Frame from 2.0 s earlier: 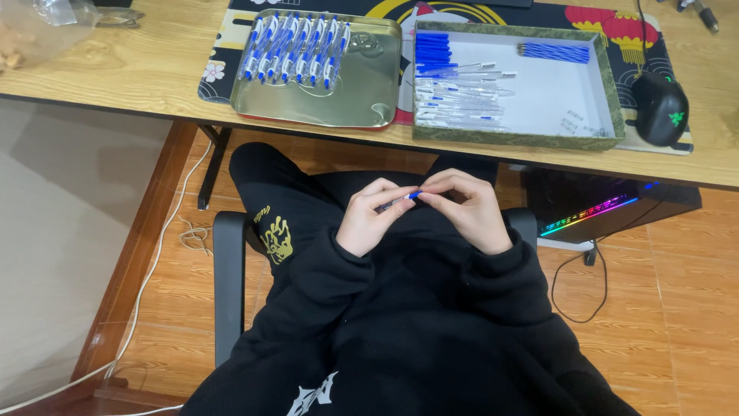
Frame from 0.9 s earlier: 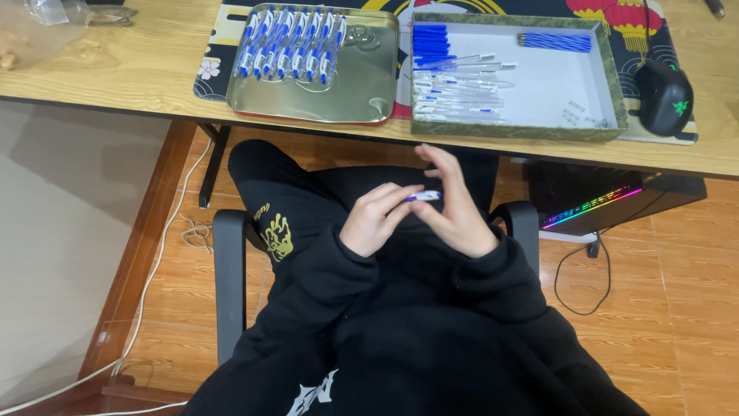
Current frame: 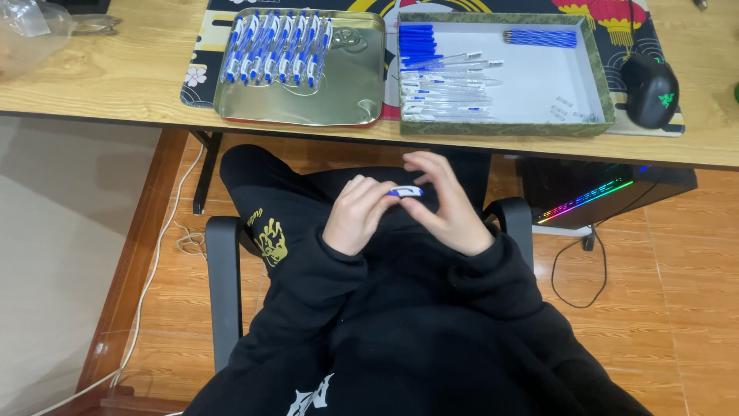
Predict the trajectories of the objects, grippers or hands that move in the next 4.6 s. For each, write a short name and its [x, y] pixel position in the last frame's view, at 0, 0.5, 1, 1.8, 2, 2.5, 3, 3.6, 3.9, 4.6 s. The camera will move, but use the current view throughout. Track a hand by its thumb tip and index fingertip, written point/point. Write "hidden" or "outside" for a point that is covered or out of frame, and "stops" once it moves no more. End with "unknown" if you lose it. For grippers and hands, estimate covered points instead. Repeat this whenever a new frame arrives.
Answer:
clear and blue click pen: [388, 193] [391, 199] [375, 186] [336, 93] [349, 90] [331, 66] [332, 49] [320, 74] stops
left hand: [398, 198]/[398, 189] [402, 203]/[400, 195] [386, 188]/[387, 182] [328, 106]/[334, 93] [334, 103]/[340, 94] [327, 87]/[326, 87] [340, 77]/[334, 72] [417, 102]/[422, 108] [409, 98]/[418, 105] [413, 90]/[422, 91]
right hand: [401, 199]/[406, 158] [423, 189]/[421, 157] [452, 174]/[469, 129] [667, 77]/[680, 69] [637, 93]/[658, 66] [634, 94]/[655, 66] [635, 96]/[655, 69] [635, 91]/[653, 68] [637, 92]/[654, 69] [650, 69]/[641, 72]

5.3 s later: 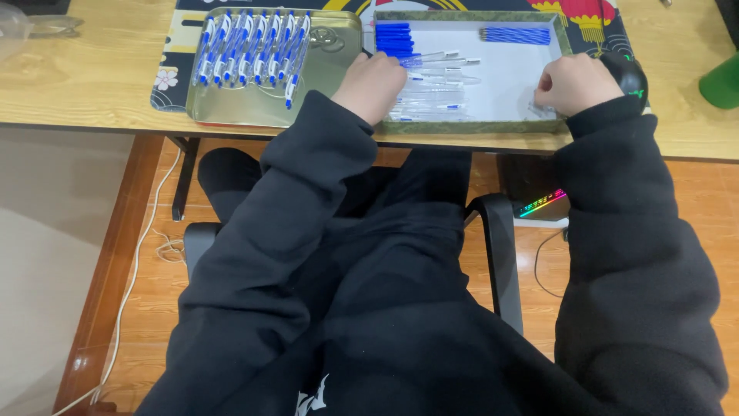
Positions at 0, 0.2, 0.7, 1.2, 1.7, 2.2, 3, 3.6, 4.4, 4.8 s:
clear pen barrel with white clip: hidden hidden hidden [422, 94] [357, 178] [375, 190] [366, 185] [352, 177] [369, 185] [369, 187]
small metal spring: hidden hidden hidden hidden [458, 106] [398, 178] [393, 172] hidden hidden hidden
left hand: [377, 82]/[389, 94] [388, 81]/[389, 96] [406, 97]/[394, 91] [410, 103]/[404, 99] [372, 187]/[365, 173] [387, 189]/[386, 180] [377, 185]/[374, 176] [361, 179]/[359, 171] [377, 191]/[377, 183] [379, 194]/[377, 184]
right hand: [539, 92]/[548, 95] [557, 73]/[557, 77] [632, 51]/[634, 52] [605, 38]/[605, 38] [460, 103]/[456, 96] [406, 174]/[397, 171] [404, 175]/[396, 170] [382, 170]/[375, 166] [605, 66]/[617, 54] [534, 36]/[533, 38]

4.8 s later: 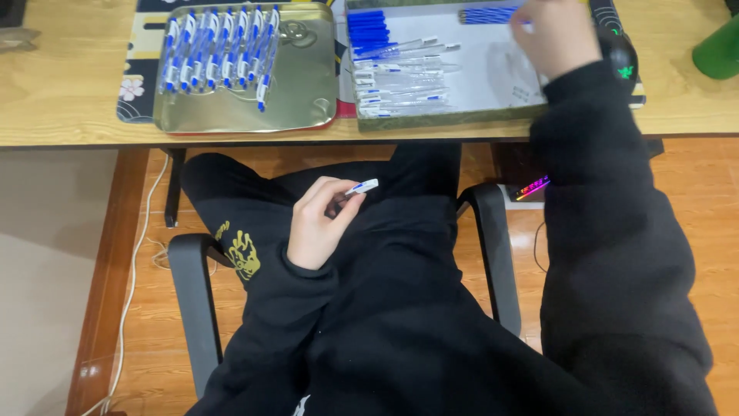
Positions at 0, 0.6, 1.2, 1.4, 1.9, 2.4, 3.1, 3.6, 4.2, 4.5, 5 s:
clear pen barrel with white clip: [350, 191] [346, 191] [335, 186] [330, 185] [325, 194] [325, 195] [317, 189] [320, 191] [320, 191] [321, 192] [332, 201]
thin blue ink refill: hidden hidden [462, 75] [419, 92] [371, 160] [373, 151] hidden hidden hidden hidden hidden
blue pen plunger: hidden hidden hidden hidden hidden hidden hidden hidden [374, 33] [372, 80] [384, 194]
left hand: [360, 197]/[358, 187] [356, 197]/[354, 189] [339, 191]/[348, 168] [336, 188]/[345, 164] [344, 190]/[347, 173] [344, 191]/[346, 175] [336, 186]/[331, 174] [338, 190]/[336, 179] [338, 188]/[338, 175] [337, 188]/[342, 175] [353, 197]/[356, 183]
right hand: [516, 17]/[516, 19] [496, 30]/[502, 20] [450, 48]/[436, 51] [419, 101]/[408, 90] [366, 168]/[360, 154] [372, 154]/[365, 143] [357, 68]/[353, 66] [378, 37]/[380, 33] [376, 37]/[374, 34] [370, 99]/[357, 64] [378, 182]/[370, 171]

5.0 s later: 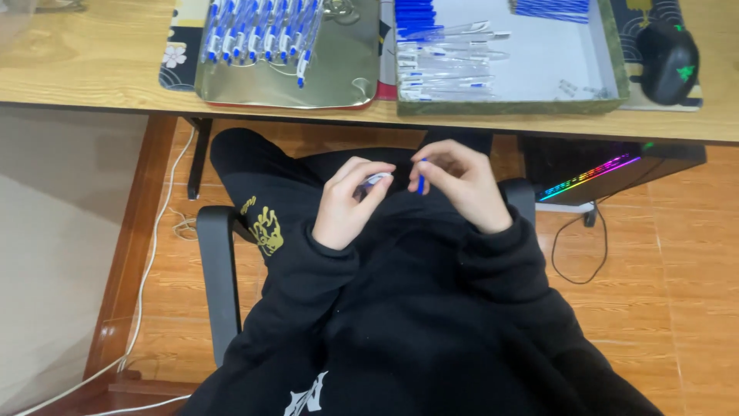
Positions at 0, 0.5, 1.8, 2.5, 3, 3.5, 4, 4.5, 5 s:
clear pen barrel with white clip: [368, 181] [374, 186] [358, 185] [373, 191] [354, 188] [358, 184] [348, 182] [340, 193] [334, 189]
black computer mouse: [667, 64] [667, 64] [667, 64] [660, 52] [663, 50] [666, 46] [662, 46] stops
blue pen plunger: [421, 178] [428, 178] [397, 174] [374, 154] hidden hidden hidden hidden hidden
left hand: [389, 179]/[394, 165] [395, 186]/[399, 174] [390, 178]/[391, 170] [381, 169]/[378, 142] [340, 161]/[334, 154] [343, 162]/[344, 152] [335, 159]/[328, 148] [338, 156]/[343, 157] [323, 165]/[332, 162]
right hand: [416, 165]/[409, 154] [404, 180]/[403, 171] [412, 174]/[406, 167] [673, 32]/[684, 32] [658, 35]/[668, 35] [658, 37]/[682, 28] [657, 44]/[681, 33] [647, 56]/[683, 30] [647, 57]/[684, 31]

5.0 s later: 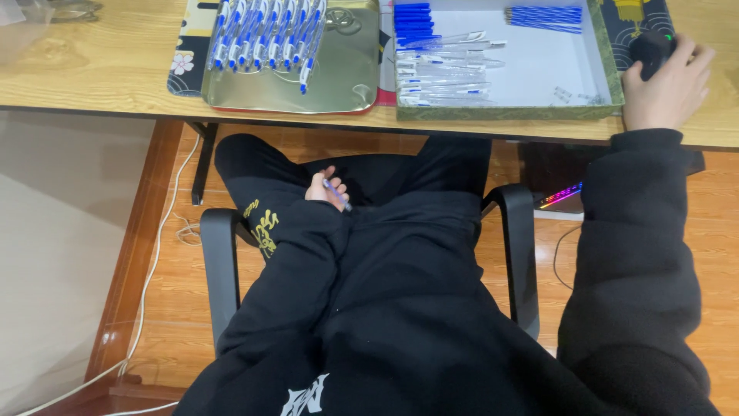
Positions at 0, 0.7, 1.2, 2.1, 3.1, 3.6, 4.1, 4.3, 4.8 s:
clear pen barrel with white clip: [336, 194] [333, 196] [336, 189] [341, 177] [379, 192] [376, 197] [316, 155] [288, 91] [316, 72]
blue pen plunger: hidden hidden hidden hidden [357, 147] [335, 129] [310, 109] [316, 92] [329, 58]
left hand: [325, 171]/[334, 168] [320, 162]/[318, 164] [322, 163]/[322, 164] [331, 162]/[313, 155] [375, 174]/[365, 144] [372, 174]/[356, 147] [321, 137]/[322, 116] [300, 89]/[298, 90] [309, 82]/[310, 82]
right hand: [641, 66]/[676, 42] [643, 64]/[679, 38] [642, 63]/[660, 44] [645, 63]/[665, 36] [644, 66]/[659, 42] [642, 74]/[652, 40] unknown

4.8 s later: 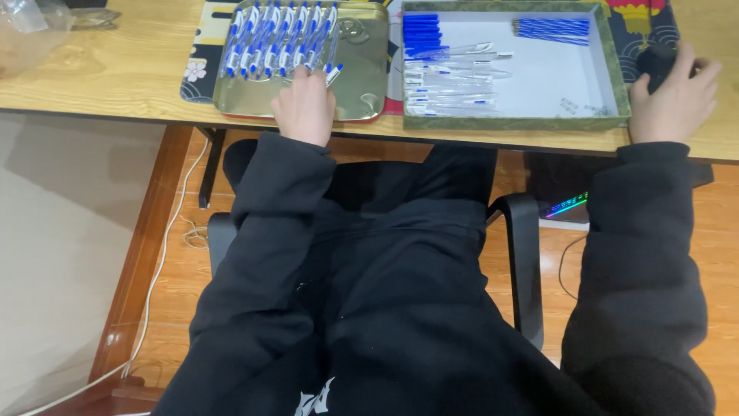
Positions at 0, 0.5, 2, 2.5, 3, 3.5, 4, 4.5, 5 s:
clear and blue click pen: [331, 49] [346, 34] [351, 21] [342, 37] [333, 53] stops
clear pen barrel with white clip: [327, 81] hidden hidden hidden [333, 43] stops
black computer mouse: [659, 70] [659, 70] [658, 71] [656, 74] [657, 72] [659, 73] [660, 72] [678, 77] [678, 77]
clear pen barrel with white clip: hidden hidden hidden hidden hidden hidden [454, 74] [419, 155] [445, 140]
left hand: [319, 90]/[321, 90] [318, 70]/[321, 70] [368, 74]/[365, 56] [373, 54]/[353, 58] [444, 70]/[440, 55] [428, 83]/[425, 98] [438, 76]/[443, 74] [437, 123]/[452, 125] [452, 144]/[466, 134]
right hand: [650, 80]/[681, 49] [650, 82]/[678, 50] [650, 83]/[669, 57] [648, 84]/[669, 59] [649, 83]/[671, 57] [649, 83]/[672, 58] [650, 74]/[677, 53] [578, 90]/[585, 97] [567, 93]/[577, 97]

